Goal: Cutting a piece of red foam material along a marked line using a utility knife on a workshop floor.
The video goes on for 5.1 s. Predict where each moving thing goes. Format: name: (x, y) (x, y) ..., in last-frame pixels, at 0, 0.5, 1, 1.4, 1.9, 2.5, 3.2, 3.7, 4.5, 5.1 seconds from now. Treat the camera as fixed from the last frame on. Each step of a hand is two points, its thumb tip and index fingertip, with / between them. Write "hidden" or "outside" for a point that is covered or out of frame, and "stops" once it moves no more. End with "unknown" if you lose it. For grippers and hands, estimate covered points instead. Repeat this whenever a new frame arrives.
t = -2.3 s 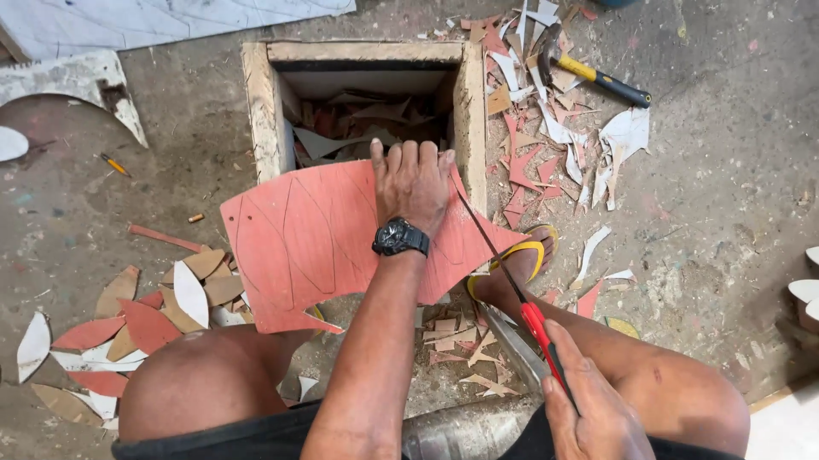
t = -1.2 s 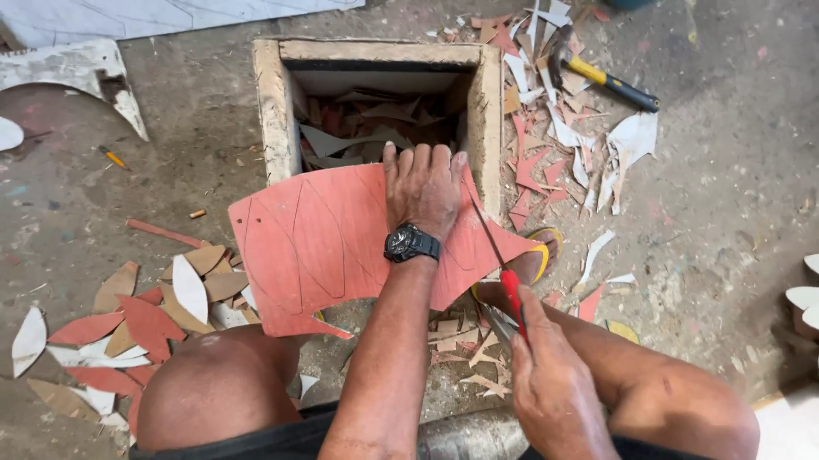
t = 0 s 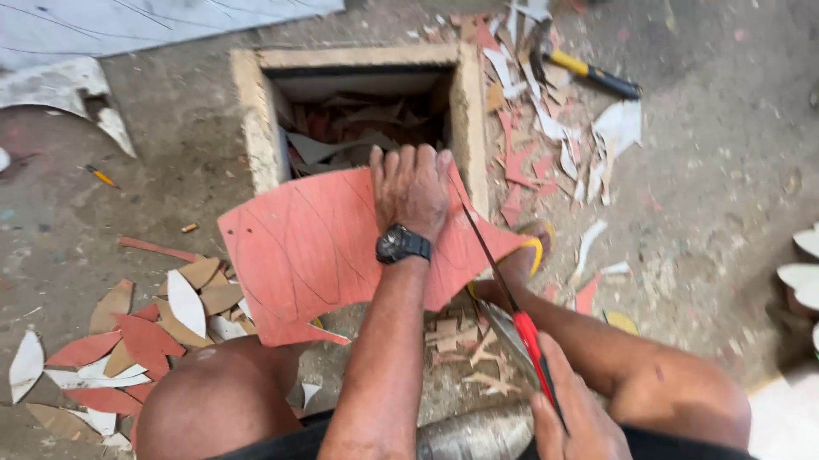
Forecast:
red-handled narrow hand saw: (522, 319) (512, 295) (530, 325) (530, 322) (534, 316) (537, 318) (534, 314) (508, 283) (523, 309) (543, 342)
right hand: (542, 395)/(547, 335) (527, 365)/(536, 307) (548, 387)/(558, 338) (552, 389)/(556, 335) (563, 381)/(564, 326) (563, 381)/(561, 331) (557, 379)/(561, 323) (522, 343)/(526, 290) (545, 378)/(546, 322) (539, 360)/(528, 304)

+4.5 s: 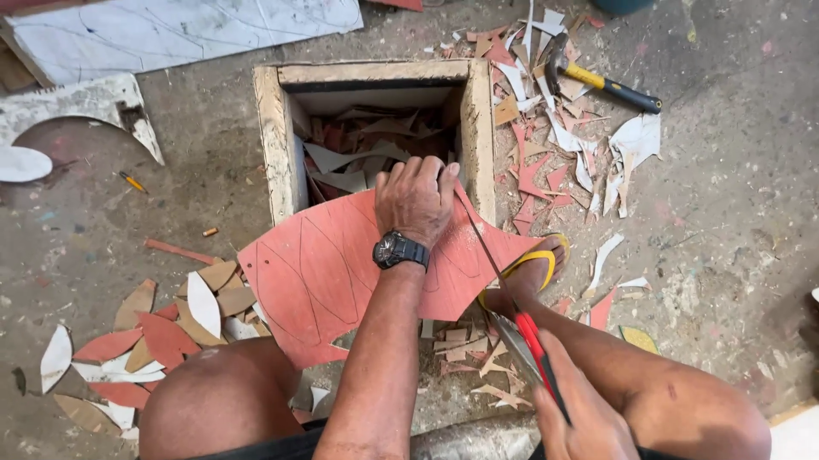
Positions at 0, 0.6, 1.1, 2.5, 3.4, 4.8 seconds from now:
red-handled narrow hand saw: (523, 319) (542, 353) (513, 309) (519, 318) (536, 343) (481, 252)
left hand: (452, 167)/(435, 182) (450, 165)/(434, 180) (448, 164)/(434, 180) (446, 162)/(433, 179) (446, 162)/(431, 181) (453, 222)/(440, 193)
right hand: (543, 389)/(547, 333) (537, 371)/(529, 314) (532, 367)/(517, 301) (537, 386)/(541, 327) (559, 406)/(557, 356) (485, 291)/(489, 245)

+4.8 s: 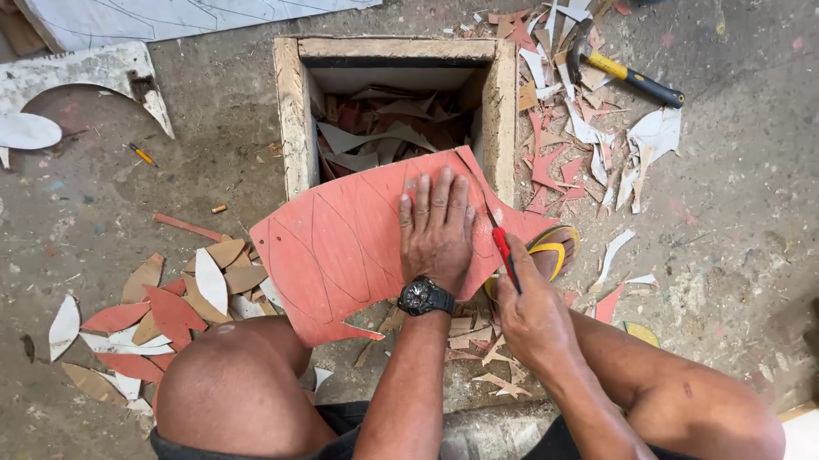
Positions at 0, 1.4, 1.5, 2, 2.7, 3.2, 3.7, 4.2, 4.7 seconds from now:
red-handled narrow hand saw: (500, 239) (496, 237) (495, 234) (553, 342) (535, 322) (491, 232) (555, 347) (493, 235) (510, 269)
right hand: (502, 278)/(509, 232) (504, 281)/(500, 231) (502, 278)/(503, 229) (574, 402)/(573, 349) (551, 389)/(561, 332) (496, 270)/(500, 227) (573, 403)/(575, 352) (500, 275)/(503, 230) (517, 319)/(521, 264)

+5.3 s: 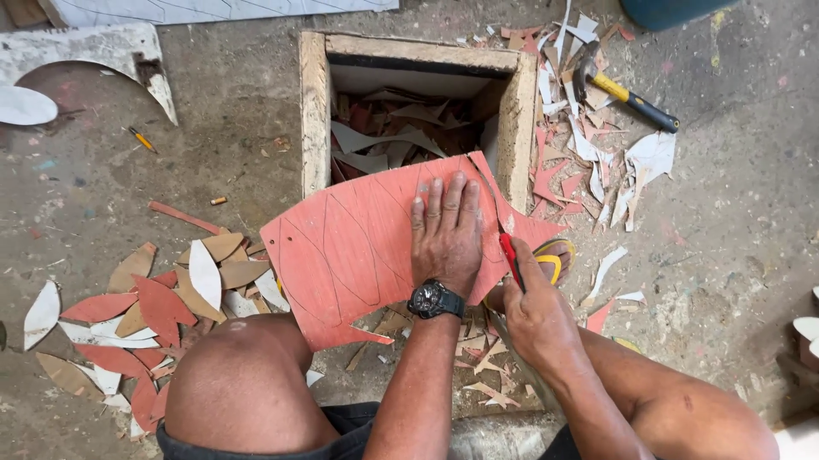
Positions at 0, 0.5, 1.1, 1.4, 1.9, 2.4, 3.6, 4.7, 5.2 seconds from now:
red-handled narrow hand saw: (505, 241) (544, 321) (507, 247) (507, 251) (510, 251) (548, 329) (509, 255) (552, 329) (503, 247)
left hand: (471, 213)/(471, 183) (470, 214)/(470, 182) (463, 213)/(470, 183) (475, 214)/(470, 185) (491, 242)/(491, 208) (489, 238)/(488, 206) stops
right hand: (511, 285)/(511, 237) (556, 386)/(563, 327) (510, 284)/(515, 241) (510, 290)/(514, 246) (512, 285)/(515, 240) (561, 387)/(563, 329) (514, 291)/(516, 245) (565, 384)/(565, 327) (508, 277)/(509, 235)

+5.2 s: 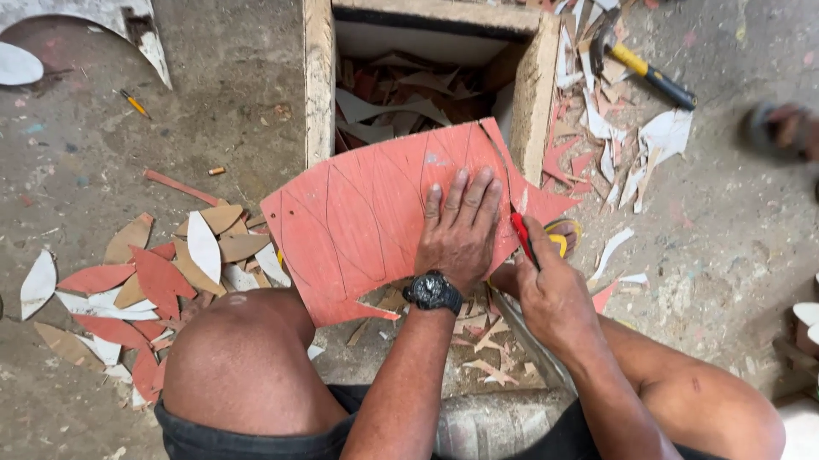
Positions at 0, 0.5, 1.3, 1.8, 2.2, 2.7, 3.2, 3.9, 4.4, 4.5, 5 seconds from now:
red-handled narrow hand saw: (518, 222) (553, 285) (526, 231) (557, 290) (519, 223) (576, 331) (515, 222) (581, 340) (516, 228) (517, 230) (525, 242)
left hand: (500, 211)/(501, 179) (496, 209)/(498, 177) (494, 208)/(496, 178) (495, 207)/(498, 176) (498, 209)/(499, 178) (494, 208)/(497, 175) (495, 210)/(499, 177) (482, 211)/(493, 177) (490, 207)/(493, 176) (492, 208)/(494, 175) (482, 210)/(493, 177)
right hand: (523, 254)/(525, 210) (562, 336)/(565, 274) (531, 266)/(537, 218) (567, 341)/(565, 288) (527, 260)/(527, 217) (580, 399)/(592, 332) (520, 258)/(520, 212) (598, 398)/(600, 340) (529, 271)/(531, 224) (526, 269)/(528, 223) (534, 284)/(536, 238)

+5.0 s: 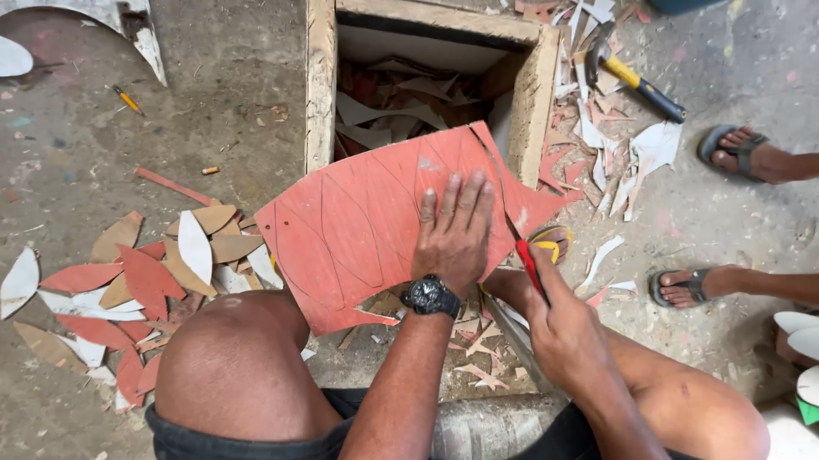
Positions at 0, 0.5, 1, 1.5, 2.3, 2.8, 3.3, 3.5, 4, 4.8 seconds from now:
red-handled narrow hand saw: (522, 248) (519, 239) (565, 329) (510, 231) (525, 260) (560, 309) (509, 233) (509, 232) (537, 284) (514, 241)
right hand: (531, 289)/(533, 244) (524, 277)/(531, 232) (579, 388)/(584, 332) (520, 260)/(521, 219) (531, 308)/(537, 255) (574, 371)/(578, 312) (516, 270)/(516, 226) (514, 269)/(519, 227) (545, 337)/(552, 280) (517, 278)/(521, 235)

